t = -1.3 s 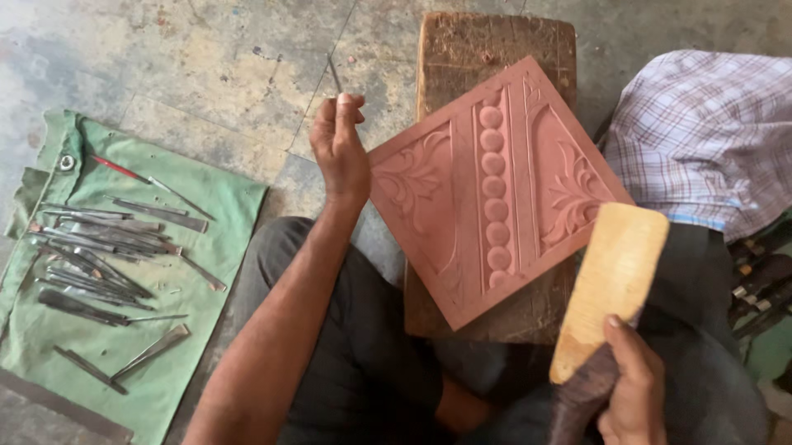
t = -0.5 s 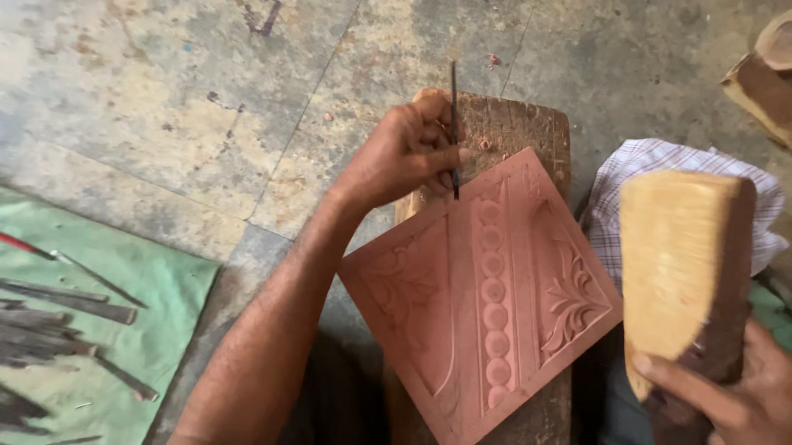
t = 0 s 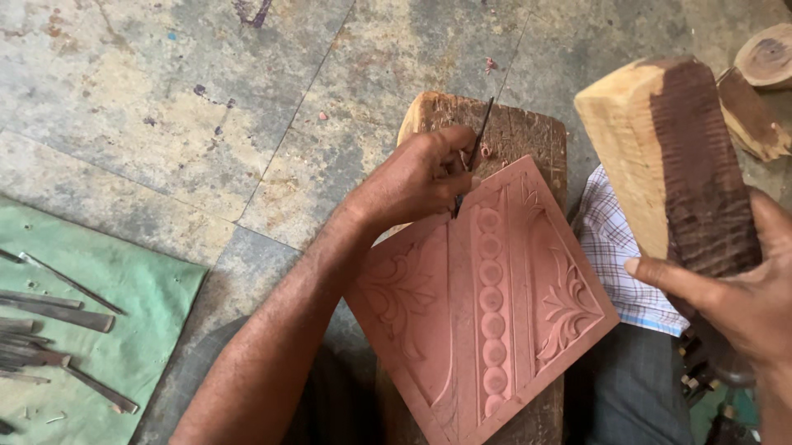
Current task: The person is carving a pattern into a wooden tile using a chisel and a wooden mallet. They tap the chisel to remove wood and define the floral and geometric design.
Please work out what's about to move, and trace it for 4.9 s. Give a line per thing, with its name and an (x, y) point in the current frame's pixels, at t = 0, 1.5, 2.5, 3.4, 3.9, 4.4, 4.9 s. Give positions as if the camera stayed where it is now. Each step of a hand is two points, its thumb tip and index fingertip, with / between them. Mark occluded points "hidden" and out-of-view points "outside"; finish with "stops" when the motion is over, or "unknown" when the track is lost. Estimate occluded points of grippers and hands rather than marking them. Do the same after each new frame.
two-tone wooden block mallet: (681, 192) (634, 122) (616, 119) (628, 101) (606, 120) (638, 96) (664, 99)
left hand: (469, 181)/(467, 167) (479, 182)/(474, 164) (470, 179)/(473, 171) (476, 183)/(464, 178) (477, 186)/(464, 185) (474, 188)/(462, 185) (473, 192)/(459, 190)
right hand: (641, 264)/(676, 209) (605, 205)/(637, 141) (610, 208)/(655, 105) (623, 193)/(669, 86) (620, 206)/(647, 109) (611, 182)/(655, 98) (610, 185)/(662, 110)

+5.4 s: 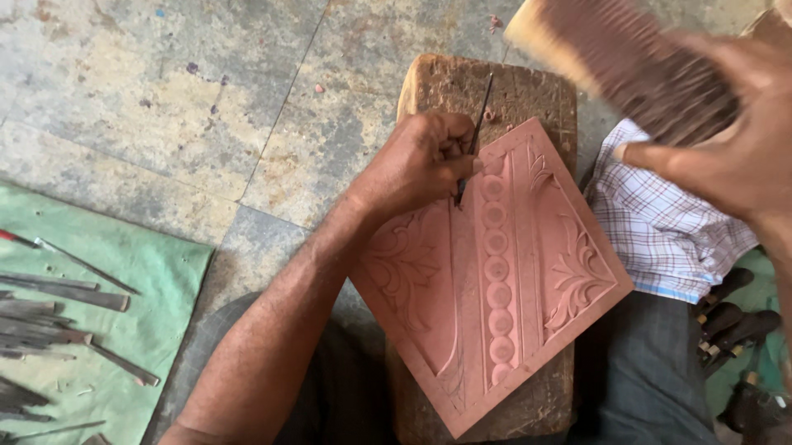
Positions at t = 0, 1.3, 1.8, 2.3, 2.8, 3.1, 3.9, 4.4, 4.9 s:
thin dark metal chisel: (475, 137) (473, 148) (476, 152) (476, 153) (475, 159) (477, 162) (475, 164) stops
two-tone wooden block mallet: (631, 68) (592, 96) (637, 73) (648, 73) (627, 86) (630, 87) (603, 104) (586, 119) (635, 97)
left hand: (474, 164)/(455, 167) (478, 174)/(462, 178) (484, 179)/(463, 178) (480, 180)/(460, 181) (481, 183)/(459, 185) (479, 187)/(457, 186) (486, 188)/(463, 192) (479, 194)/(464, 199) (478, 195)/(465, 196)
right hand: (623, 155)/(661, 52) (612, 177)/(635, 72) (607, 162)/(651, 72) (597, 158)/(642, 64) (614, 166)/(648, 60) (616, 168)/(655, 66) (602, 178)/(635, 82) (608, 191)/(628, 98) (600, 172)/(648, 94)

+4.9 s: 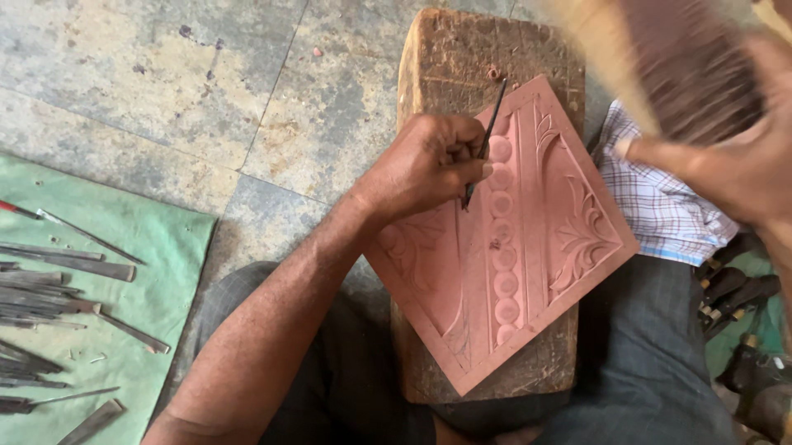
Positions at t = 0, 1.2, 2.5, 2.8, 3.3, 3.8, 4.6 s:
thin dark metal chisel: (485, 141) (481, 149) (475, 153) (474, 155) (475, 159) (475, 163) (476, 167)
two-tone wooden block mallet: (666, 59) (603, 96) (655, 70) (654, 71) (620, 87) (593, 111) (595, 115)
left hand: (486, 168)/(472, 170) (482, 174)/(462, 178) (480, 178)/(461, 183) (478, 178)/(465, 184) (478, 183)/(466, 183) (475, 187)/(464, 190) (480, 192)/(467, 194)
right hand: (620, 144)/(681, 56) (627, 177)/(651, 80) (599, 156)/(644, 72) (600, 156)/(641, 72) (613, 160)/(657, 50) (611, 183)/(633, 88) (607, 194)/(628, 104)

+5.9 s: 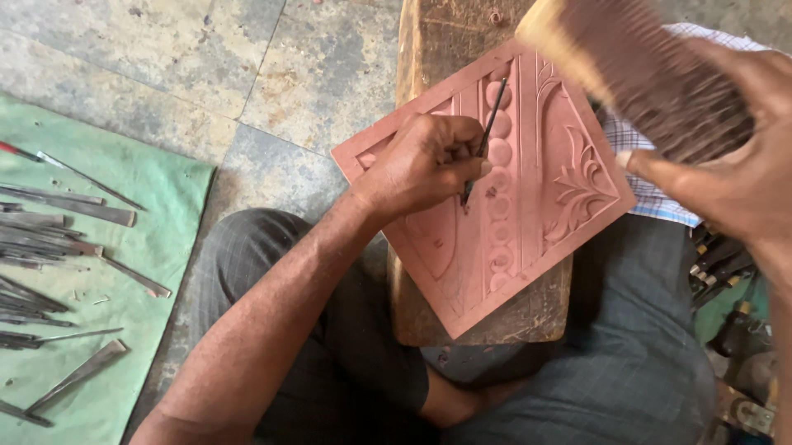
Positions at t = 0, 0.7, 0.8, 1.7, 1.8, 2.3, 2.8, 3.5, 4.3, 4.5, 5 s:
thin dark metal chisel: (485, 140) (480, 145) (482, 147) (482, 152) (483, 153) (483, 156) (480, 160) (480, 165) (481, 171) stops
two-tone wooden block mallet: (641, 77) (645, 76) (610, 97) (615, 100) (667, 82) (617, 102) (614, 109) (618, 109) (604, 128) (669, 105) (646, 111)
left hand: (483, 166)/(471, 169) (483, 171)/(469, 174) (482, 175)/(466, 176) (475, 179)/(465, 180) (478, 181)/(466, 178) (485, 184)/(471, 181) (483, 188)/(467, 186) (480, 189)/(472, 188) (481, 195)/(468, 195) stops
right hand: (628, 154)/(678, 51) (614, 153)/(658, 71) (628, 173)/(661, 79) (622, 174)/(659, 79) (611, 162)/(661, 76) (623, 176)/(657, 74) (623, 187)/(655, 98) (619, 186)/(651, 92) (618, 203)/(640, 114) (608, 182)/(628, 129) (620, 186)/(645, 136)

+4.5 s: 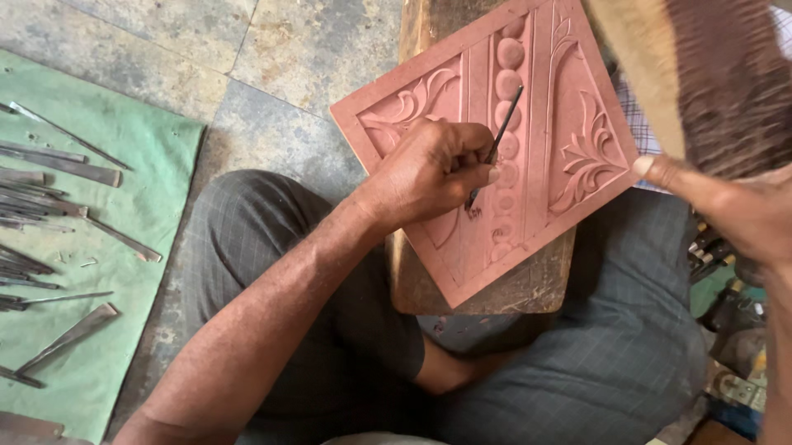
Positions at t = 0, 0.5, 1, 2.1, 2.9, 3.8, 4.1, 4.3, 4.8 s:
thin dark metal chisel: (495, 146) (494, 150) (489, 157) (495, 163) (495, 168) (490, 181) stops
two-tone wooden block mallet: (708, 84) (679, 88) (626, 113) (698, 110) (661, 126) (628, 141) (619, 144) (687, 130) (658, 131)
left hand: (490, 174)/(478, 175) (489, 176)/(476, 175) (487, 181)/(477, 181) (495, 189)/(480, 188) (480, 193)/(474, 193) (480, 204)/(473, 202) stops
right hand: (628, 166)/(656, 109) (639, 171)/(672, 116) (633, 192)/(667, 99) (627, 183)/(645, 110) (647, 202)/(683, 119) (635, 211)/(675, 121) (633, 222)/(667, 132) (626, 197)/(659, 146) (617, 198)/(638, 141)

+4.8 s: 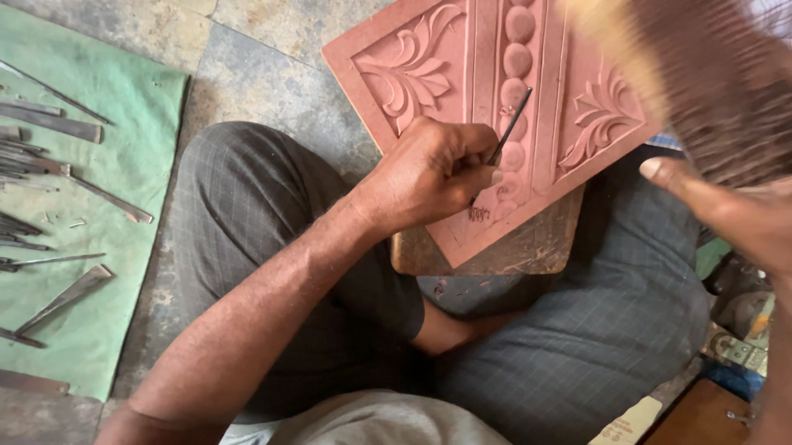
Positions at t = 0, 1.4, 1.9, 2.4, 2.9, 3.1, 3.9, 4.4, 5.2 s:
thin dark metal chisel: (500, 147) (497, 158) (498, 163) (496, 161) (496, 169) (498, 169) (492, 169) (462, 282) hidden
two-tone wooden block mallet: (699, 89) (641, 116) (708, 102) (640, 120) (688, 112) (670, 109) (622, 133) (747, 222) (681, 419)
left hand: (494, 175)/(482, 172) (501, 184)/(481, 184) (488, 187)/(476, 187) (481, 187)/(475, 188) (483, 195)/(469, 192) (481, 194)/(473, 195) (475, 194)/(467, 192) (477, 302)/(470, 294) (488, 380)/(497, 368)
right hand: (641, 166)/(673, 100) (639, 199)/(694, 110) (636, 172)/(667, 113) (639, 194)/(685, 114) (628, 192)/(652, 142) (625, 192)/(652, 144) (619, 212)/(660, 114) (686, 311)/(694, 289) (710, 425)/(686, 390)

